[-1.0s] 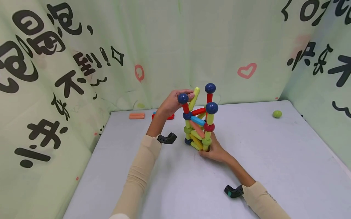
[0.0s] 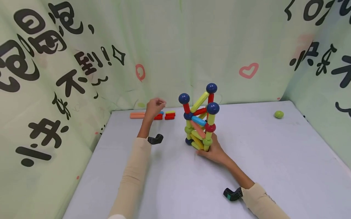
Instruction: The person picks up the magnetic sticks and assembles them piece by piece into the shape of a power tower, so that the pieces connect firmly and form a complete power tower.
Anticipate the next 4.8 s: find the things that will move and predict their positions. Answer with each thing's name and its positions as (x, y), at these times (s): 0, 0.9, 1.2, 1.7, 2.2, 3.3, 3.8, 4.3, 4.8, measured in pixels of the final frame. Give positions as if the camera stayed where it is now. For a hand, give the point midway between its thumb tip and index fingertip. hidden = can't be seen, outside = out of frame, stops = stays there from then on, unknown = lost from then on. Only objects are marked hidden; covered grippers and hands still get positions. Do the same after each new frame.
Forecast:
magnetic stick-and-ball tower: (200, 122) (206, 130) (206, 127) (205, 123) (205, 123) (205, 122) (207, 122) (209, 129) (205, 120)
long lime-green stick: (200, 102) (198, 109) (200, 114) (203, 111) (203, 111) (203, 111) (207, 112) (214, 120) hidden
long salmon-pink stick: (138, 116) (137, 120) (139, 115) (182, 94) (194, 93) (207, 98) (207, 98) (201, 104) (205, 107)
long salmon-pink stick: (138, 114) (138, 114) (138, 114) (138, 114) (138, 114) (138, 114) (137, 114) (137, 117) (177, 93)
left hand: (171, 103) (141, 119) (153, 116) (186, 89) (199, 92) (199, 95) (152, 113) (143, 119) (182, 91)
right hand: (202, 137) (210, 150) (216, 139) (218, 132) (214, 139) (210, 140) (212, 141) (215, 145) (218, 130)

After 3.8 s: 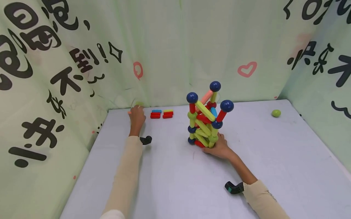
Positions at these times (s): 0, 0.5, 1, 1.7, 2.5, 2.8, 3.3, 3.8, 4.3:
long lime-green stick: (205, 111) (212, 119) hidden hidden hidden hidden hidden hidden hidden
long salmon-pink stick: (206, 97) (200, 103) (204, 106) stops
long salmon-pink stick: (135, 113) (135, 116) (176, 91) (201, 92) (205, 94) stops
short red stick: (167, 116) (167, 116) (167, 116) (167, 116) (167, 116) (167, 116) (167, 116) (169, 118) (186, 75)
left hand: (149, 112) (141, 117) (180, 89) (203, 94) (207, 94) (205, 95) (180, 107) (175, 119) (191, 77)
right hand: (210, 140) (214, 144) (216, 129) (217, 129) (224, 102) (219, 93) (221, 103) (228, 93) (222, 82)

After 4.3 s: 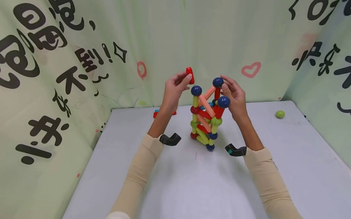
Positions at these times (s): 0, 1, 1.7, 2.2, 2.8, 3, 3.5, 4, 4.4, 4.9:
short red stick: (190, 75) (208, 86) (207, 86) (207, 87) (198, 94) stops
short red stick: (174, 113) (174, 113) (174, 113) (176, 112) (199, 72) (200, 72) (213, 88) stops
left hand: (194, 77) (212, 85) (178, 111) (182, 112) (201, 73) (204, 73) (218, 86) (217, 88) (218, 88) (211, 78)
right hand: (226, 82) (225, 83) (224, 102) (218, 106) (217, 109) (223, 104) (227, 100) (223, 101) (222, 96) (221, 98)

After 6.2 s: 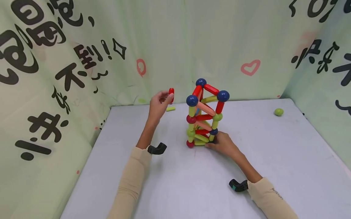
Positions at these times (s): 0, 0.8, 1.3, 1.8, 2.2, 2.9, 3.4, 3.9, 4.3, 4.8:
short red stick: (171, 95) (193, 97) (202, 99) stops
short lime-green stick: (171, 109) (171, 109) (171, 109) (171, 109) (172, 109) (179, 89) (200, 67) stops
left hand: (177, 96) (199, 93) (204, 99) (176, 102) (177, 109) (184, 91) (204, 71) (205, 74) (184, 81) (164, 112)
right hand: (211, 141) (223, 103) (221, 100) (215, 114) (209, 131) (205, 135) stops

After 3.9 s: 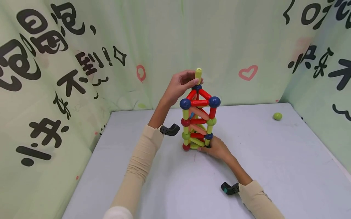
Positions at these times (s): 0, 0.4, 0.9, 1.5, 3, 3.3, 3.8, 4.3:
magnetic stick-and-ball tower: (198, 120) (198, 120) (198, 120) (198, 120) (196, 118) (192, 114) (186, 118) (185, 118)
long salmon-pink stick: (199, 113) (199, 113) (199, 113) (199, 113) (199, 113) (192, 108) (180, 111) (178, 111)
short red stick: (191, 94) (191, 94) (191, 94) (191, 94) (191, 94) (187, 89) (184, 92) (183, 91)
short red stick: (205, 94) (205, 94) (205, 94) (205, 94) (205, 94) (200, 90) (193, 97) (190, 97)
short red stick: (200, 103) (200, 103) (200, 103) (200, 103) (200, 103) (192, 98) (179, 100) (176, 98)
short red stick: (157, 116) (157, 116) (157, 116) (160, 119) (182, 88) (178, 84) (171, 82) (171, 79)
short light-blue stick: (159, 113) (159, 113) (159, 113) (159, 113) (159, 113) (159, 113) (157, 116) (160, 93)
left hand: (203, 79) (182, 86) (163, 117) (165, 121) (174, 93) (168, 112) (163, 115) (165, 90)
right hand: (203, 139) (203, 139) (204, 141) (204, 140) (202, 139) (199, 138) (195, 140) (194, 138)

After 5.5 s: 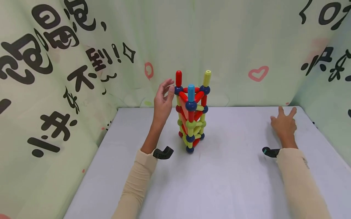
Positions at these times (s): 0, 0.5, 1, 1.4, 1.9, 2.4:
lime-green ball: hidden (274, 119) (233, 81) (209, 66) (206, 66) hidden
right hand: (279, 112) (273, 118) (236, 82) (215, 66) (210, 80) unknown

